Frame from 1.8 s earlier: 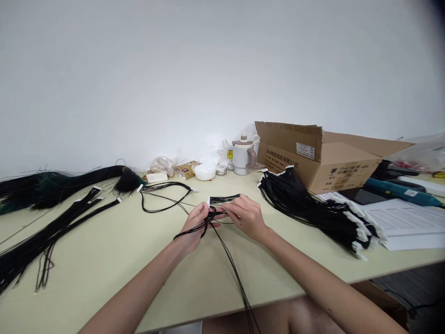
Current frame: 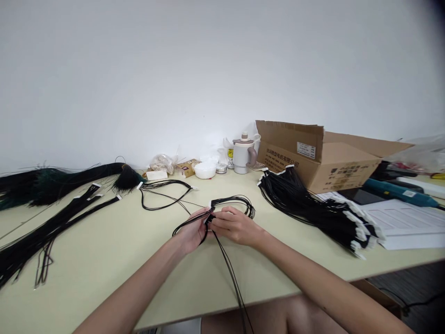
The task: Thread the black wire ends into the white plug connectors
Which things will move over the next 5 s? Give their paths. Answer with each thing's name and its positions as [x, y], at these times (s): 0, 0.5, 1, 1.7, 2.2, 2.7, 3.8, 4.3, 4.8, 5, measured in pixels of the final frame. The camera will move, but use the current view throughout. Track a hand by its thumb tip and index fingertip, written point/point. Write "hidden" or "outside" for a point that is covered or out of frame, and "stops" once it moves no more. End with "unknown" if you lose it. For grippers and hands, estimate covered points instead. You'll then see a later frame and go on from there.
left hand: [212, 210]/[212, 213] [212, 208]/[212, 210] [208, 201]/[206, 207] [207, 199]/[210, 203] [206, 198]/[206, 205] [207, 199]/[208, 205] [211, 203]/[215, 208] [209, 202]/[216, 205] [207, 202]/[210, 203] [207, 203]/[210, 204]

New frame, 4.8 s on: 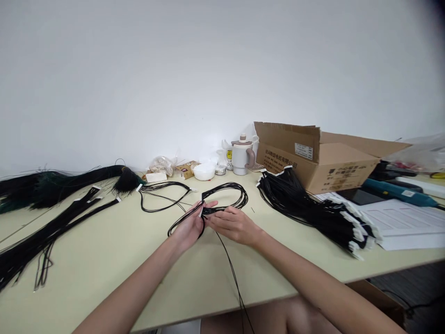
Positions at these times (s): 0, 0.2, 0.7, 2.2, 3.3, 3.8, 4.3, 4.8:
black wire harness with white connectors: [214, 209] [215, 209] [207, 205] [213, 209] [209, 205] [206, 204] [209, 204] [211, 204]
left hand: [205, 204]/[208, 205] [205, 204]/[208, 205] [199, 200]/[203, 201] [208, 204]/[213, 205] [201, 201]/[207, 201] [197, 199]/[199, 203] [204, 201]/[205, 207] [206, 201]/[206, 209]
right hand: [216, 224]/[211, 227] [217, 225]/[210, 225] [237, 190]/[233, 195] [225, 210]/[223, 209] [218, 218]/[208, 218] [244, 186]/[239, 187] [226, 205]/[223, 206] [223, 209]/[223, 212]

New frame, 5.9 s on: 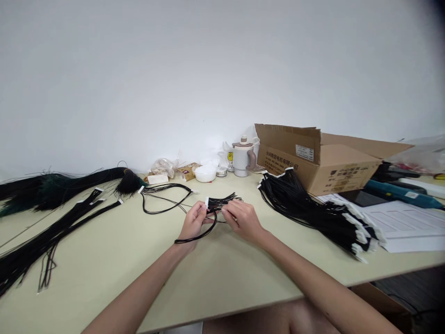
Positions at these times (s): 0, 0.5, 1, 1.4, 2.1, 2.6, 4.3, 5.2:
black wire harness with white connectors: [215, 206] [218, 210] [218, 210] [216, 216] [312, 161] [304, 199] hidden hidden
black wire harness with white connectors: [60, 236] [60, 236] [60, 236] [60, 236] [60, 236] [60, 236] hidden [228, 247]
left hand: [209, 205]/[209, 210] [214, 210]/[215, 216] [214, 211]/[215, 216] [200, 204]/[204, 206] [216, 223]/[223, 209] [201, 209]/[202, 202] unknown
right hand: [225, 211]/[225, 217] [223, 216]/[222, 219] [222, 214]/[221, 214] [220, 213]/[220, 209] [360, 148]/[363, 145] [332, 201]/[321, 182] [215, 212]/[209, 212] [222, 193]/[226, 198]

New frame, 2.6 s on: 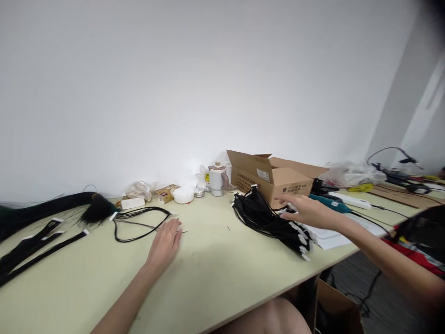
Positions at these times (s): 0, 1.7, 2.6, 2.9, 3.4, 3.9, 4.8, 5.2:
black wire harness with white connectors: [31, 263] hidden [197, 259] [192, 262] [195, 275] [196, 274] [196, 277] [197, 278]
right hand: [281, 213]/[274, 199] [193, 232]/[188, 234] [200, 213]/[204, 218] [191, 224]/[193, 223] [188, 232]/[185, 227] [189, 233]/[183, 231] [192, 227]/[194, 237] [193, 229]/[194, 236]

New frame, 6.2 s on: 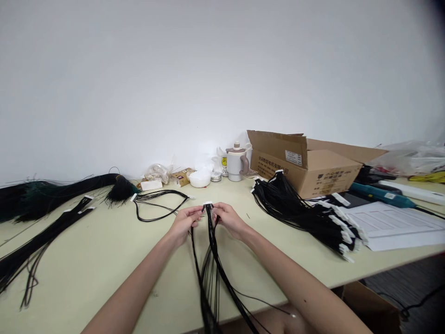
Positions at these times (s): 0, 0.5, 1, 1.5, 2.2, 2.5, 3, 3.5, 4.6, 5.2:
black wire harness with white connectors: [213, 263] [211, 259] [191, 231] [169, 231] [190, 243] [206, 253] [210, 260] [219, 253] [211, 253] [210, 244]
left hand: [204, 213]/[205, 208] [208, 218]/[210, 222] [172, 198]/[170, 203] [153, 195]/[151, 205] [177, 196]/[181, 211] [201, 208]/[203, 228] [213, 216]/[215, 229] [194, 201]/[187, 186] [202, 209]/[200, 213] [206, 217]/[209, 224]
right hand: [213, 210]/[210, 210] [207, 209]/[204, 203] [208, 222]/[197, 212] [224, 202]/[216, 203] [231, 188]/[234, 195] [220, 196]/[217, 201] [213, 203]/[209, 213] [209, 206]/[208, 216] [204, 224]/[214, 227] [228, 189]/[226, 191]

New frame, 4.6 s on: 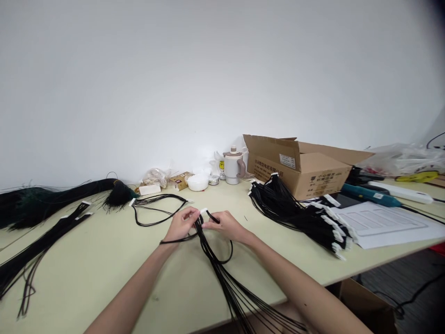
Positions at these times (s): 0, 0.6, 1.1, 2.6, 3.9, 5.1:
black wire harness with white connectors: [211, 255] [210, 246] [213, 238] [213, 242] [213, 246] [214, 245]
left hand: [201, 212]/[200, 216] [205, 220]/[208, 226] [201, 215]/[203, 215] [202, 214]/[203, 215] [205, 216]/[206, 219] [204, 216]/[204, 216]
right hand: [204, 226]/[214, 229] [226, 192]/[225, 194] [218, 210]/[215, 195] [214, 215]/[212, 216] [213, 217]/[212, 221] [208, 227]/[203, 228]

